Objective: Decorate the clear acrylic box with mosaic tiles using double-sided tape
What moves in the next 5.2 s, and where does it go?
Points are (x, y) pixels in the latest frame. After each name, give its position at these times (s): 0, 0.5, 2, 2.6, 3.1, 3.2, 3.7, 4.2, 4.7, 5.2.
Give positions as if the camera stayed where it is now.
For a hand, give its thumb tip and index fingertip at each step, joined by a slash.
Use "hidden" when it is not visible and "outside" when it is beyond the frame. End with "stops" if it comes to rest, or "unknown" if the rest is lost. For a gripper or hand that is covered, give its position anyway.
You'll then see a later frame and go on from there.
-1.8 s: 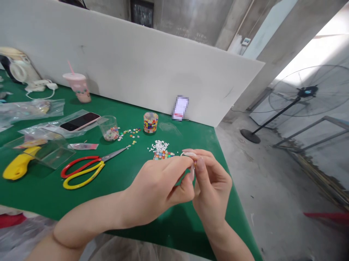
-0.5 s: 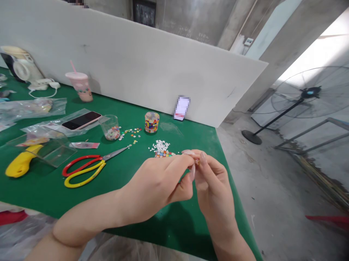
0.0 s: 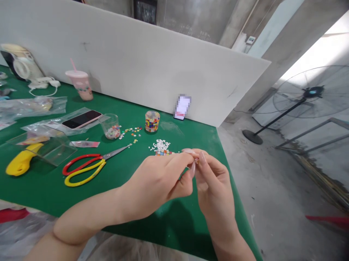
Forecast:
small orange mosaic tile: (196, 160) (192, 158) hidden (167, 171) (166, 170) (166, 171) hidden hidden hidden hidden
left hand: (186, 164)/(189, 174) (183, 166)/(187, 173) (165, 137)/(164, 144) (159, 142)/(158, 140) (159, 131)/(158, 135) (158, 131)/(158, 135) (160, 132)/(160, 137) (164, 136)/(165, 138) (175, 150)/(176, 145) (175, 146)/(175, 146)
right hand: (197, 155)/(189, 157) (192, 158)/(188, 158) (190, 147)/(185, 149) (174, 174)/(169, 171) (171, 176)/(166, 172) (171, 177)/(167, 172) (164, 186)/(168, 169) (164, 198)/(168, 177) (166, 190)/(167, 176) (161, 192)/(166, 174)

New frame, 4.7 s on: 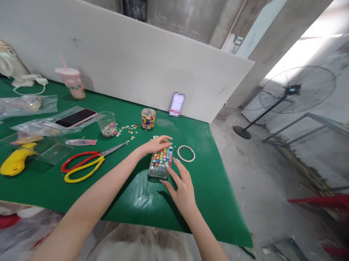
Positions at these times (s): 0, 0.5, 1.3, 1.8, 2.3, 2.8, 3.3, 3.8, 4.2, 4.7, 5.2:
thin white double-sided tape roll: (186, 154) (186, 154) (185, 154) (186, 154) (186, 154) (189, 157) (189, 128) (192, 138) (188, 139) (189, 138) (191, 133)
small yellow mosaic tile: hidden hidden hidden hidden hidden hidden hidden hidden (173, 125) (173, 125) (179, 127)
left hand: (172, 144)/(173, 140) (172, 140)/(171, 140) (128, 131)/(124, 128) (136, 140)/(134, 136) (137, 138)/(135, 136) (139, 118)/(141, 123) (176, 133)/(192, 121) (171, 119)/(170, 128) (170, 115)/(181, 126) (173, 119)/(184, 125) (179, 131)/(186, 122)
right hand: (165, 180)/(166, 167) (161, 181)/(164, 165) (183, 156)/(182, 157) (181, 159)/(182, 156) (179, 158)/(182, 158) (179, 154)/(181, 153) (184, 139)/(186, 139) (195, 150)/(192, 150) (192, 149)/(189, 150) (194, 145)/(190, 146) (195, 143)/(191, 139)

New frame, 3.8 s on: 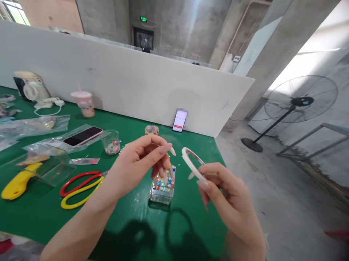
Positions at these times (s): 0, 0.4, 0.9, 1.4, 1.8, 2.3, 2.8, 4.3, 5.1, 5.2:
thin white double-sided tape roll: (195, 165) (191, 166) (192, 166) (194, 159) (194, 159) (198, 160) (205, 159) (202, 164) (196, 164) (196, 165)
small yellow mosaic tile: hidden (174, 151) (174, 153) (181, 153) hidden hidden hidden hidden (176, 154) (178, 154)
left hand: (171, 145)/(170, 155) (171, 140)/(183, 152) (173, 146)/(185, 153) (181, 157)/(188, 146) (179, 165)/(194, 157) (173, 151)/(182, 149) (175, 151)/(181, 159) (183, 157)/(189, 144) (177, 144)/(184, 154) (177, 145)/(186, 154)
right hand: (199, 179)/(196, 179) (196, 179)/(192, 180) (198, 174)/(194, 175) (199, 170)/(194, 166) (199, 171)/(195, 167) (202, 175)/(198, 170) (199, 178)/(198, 168) (199, 178)/(193, 173) (200, 179)/(195, 176) (201, 178)/(196, 174)

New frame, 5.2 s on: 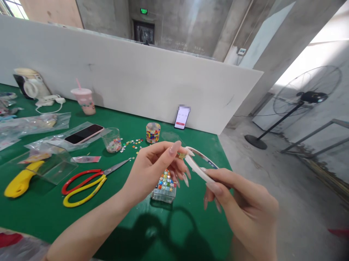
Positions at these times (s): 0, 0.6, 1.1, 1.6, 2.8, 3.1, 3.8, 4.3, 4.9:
thin white double-sided tape roll: (201, 166) (197, 168) (196, 167) (196, 168) (207, 152) (192, 169) hidden hidden hidden
small yellow mosaic tile: (181, 155) (185, 160) hidden hidden hidden hidden hidden hidden (198, 180)
left hand: (180, 145)/(190, 155) (184, 153)/(193, 160) (188, 157)/(191, 163) (185, 154)/(190, 152) (155, 128)/(155, 119) (186, 156)/(190, 150) (196, 153)/(190, 147) (194, 190)/(191, 192) (184, 185)/(179, 199)
right hand: (206, 181)/(201, 178) (204, 181)/(199, 178) (204, 182)/(199, 178) (202, 181)/(196, 179) (204, 157)/(199, 160) (188, 170)/(187, 170) (189, 166)/(184, 161) (203, 165)/(191, 163) (202, 175)/(190, 172)

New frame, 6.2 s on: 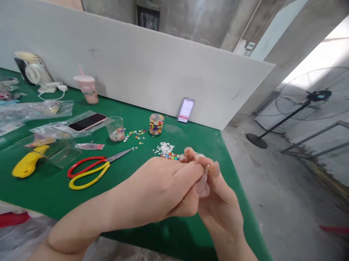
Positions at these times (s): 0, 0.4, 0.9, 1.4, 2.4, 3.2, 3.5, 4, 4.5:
small yellow mosaic tile: (208, 169) (207, 170) (200, 165) (201, 165) (171, 175) hidden hidden hidden hidden
left hand: (189, 177)/(189, 189) (184, 177)/(186, 193) (187, 170)/(184, 187) (185, 171)/(186, 186) (162, 145)/(160, 143) (168, 142)/(166, 142) (167, 142)/(169, 143) (170, 143)/(171, 144) (163, 153)/(165, 144)
right hand: (212, 164)/(200, 162) (208, 166)/(199, 162) (200, 162)/(197, 159) (204, 161)/(193, 158) (177, 181)/(171, 176) (179, 180)/(176, 171) (179, 176)/(182, 159) (174, 175)/(183, 155) (174, 174)/(184, 155)

